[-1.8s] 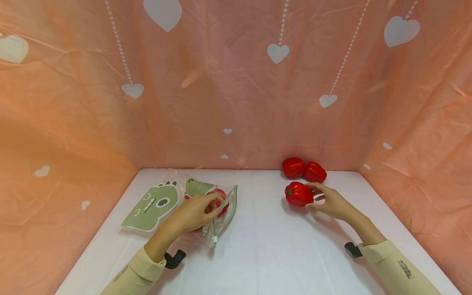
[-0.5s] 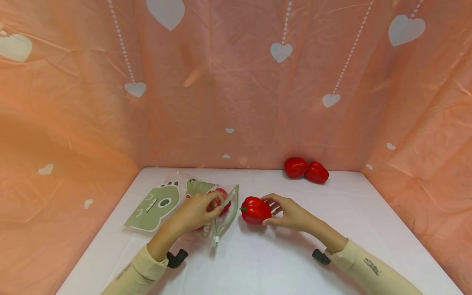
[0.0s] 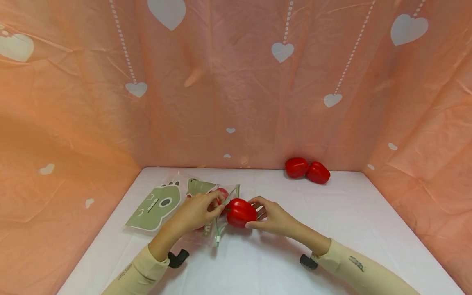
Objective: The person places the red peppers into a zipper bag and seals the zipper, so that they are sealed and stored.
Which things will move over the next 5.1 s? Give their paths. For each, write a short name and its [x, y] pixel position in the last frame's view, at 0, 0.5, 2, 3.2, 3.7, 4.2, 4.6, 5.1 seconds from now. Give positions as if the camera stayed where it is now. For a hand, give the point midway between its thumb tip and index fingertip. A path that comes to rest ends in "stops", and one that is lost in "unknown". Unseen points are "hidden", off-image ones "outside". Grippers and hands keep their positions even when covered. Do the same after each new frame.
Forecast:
zipper bag with green cartoon print: [187, 208] [186, 207] [189, 198] [190, 201] stops
red bell pepper: [241, 213] [233, 220] [222, 222] [219, 218] [217, 219] stops
right hand: [244, 216] [234, 220] [225, 225] [220, 218] [223, 217] [242, 209] [265, 198] [290, 186]

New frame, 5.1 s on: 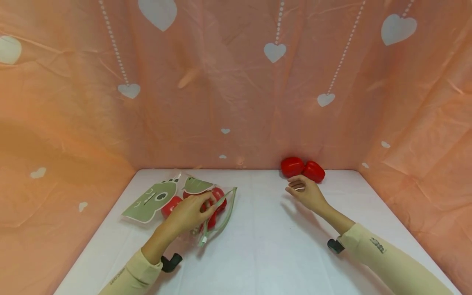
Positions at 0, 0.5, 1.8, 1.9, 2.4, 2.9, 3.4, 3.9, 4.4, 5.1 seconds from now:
red bell pepper: [313, 171] [313, 171] [313, 171] [314, 172] [315, 172] [318, 176] [315, 179] [304, 183] [287, 190] [262, 204]
right hand: [285, 186] [304, 176] [314, 171] [314, 171] [316, 174] [319, 177] [317, 180] [305, 184] [289, 192] [264, 205]

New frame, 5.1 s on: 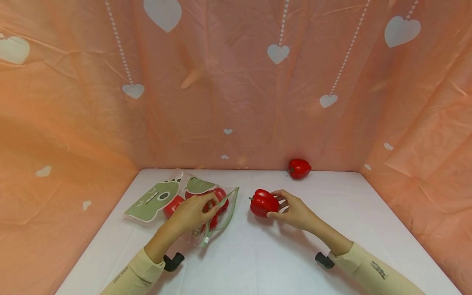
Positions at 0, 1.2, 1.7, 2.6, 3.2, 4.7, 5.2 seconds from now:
red bell pepper: [264, 204] [232, 217] [229, 218] [223, 219] [220, 219] [216, 217] [215, 217]
right hand: [267, 206] [233, 219] [234, 219] [230, 221] [226, 219] [216, 219] [233, 213]

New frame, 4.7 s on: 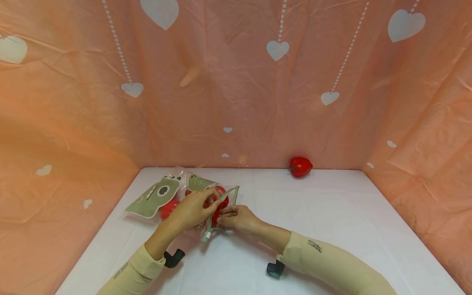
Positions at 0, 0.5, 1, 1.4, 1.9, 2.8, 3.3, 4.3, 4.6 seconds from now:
right hand: [216, 218] [233, 212] [256, 201] [272, 190] [289, 179] [297, 166] [298, 165] [301, 167] [300, 169]

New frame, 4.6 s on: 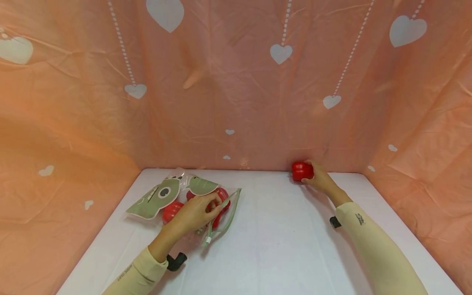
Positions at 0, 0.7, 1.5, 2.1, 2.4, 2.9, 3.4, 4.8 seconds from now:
red bell pepper: [302, 171] [295, 174] [275, 185] [260, 197] [252, 203] [242, 206] [239, 207] [234, 205]
right hand: [301, 172] [298, 175] [279, 187] [264, 199] [256, 205] [246, 207] [243, 209] [238, 204]

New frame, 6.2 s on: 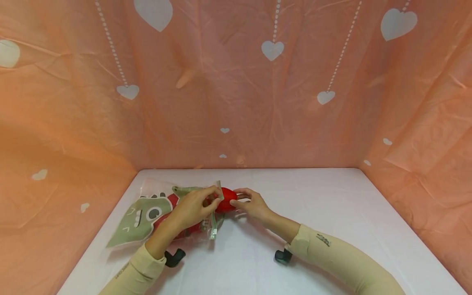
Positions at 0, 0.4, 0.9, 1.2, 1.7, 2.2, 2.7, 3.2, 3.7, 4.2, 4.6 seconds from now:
red bell pepper: [225, 200] [225, 205] [223, 213] [220, 212] [217, 212] [214, 211] [212, 210] [211, 210] [210, 209] stops
right hand: [230, 198] [231, 202] [229, 211] [225, 211] [221, 209] [216, 209] [217, 210] [216, 208] stops

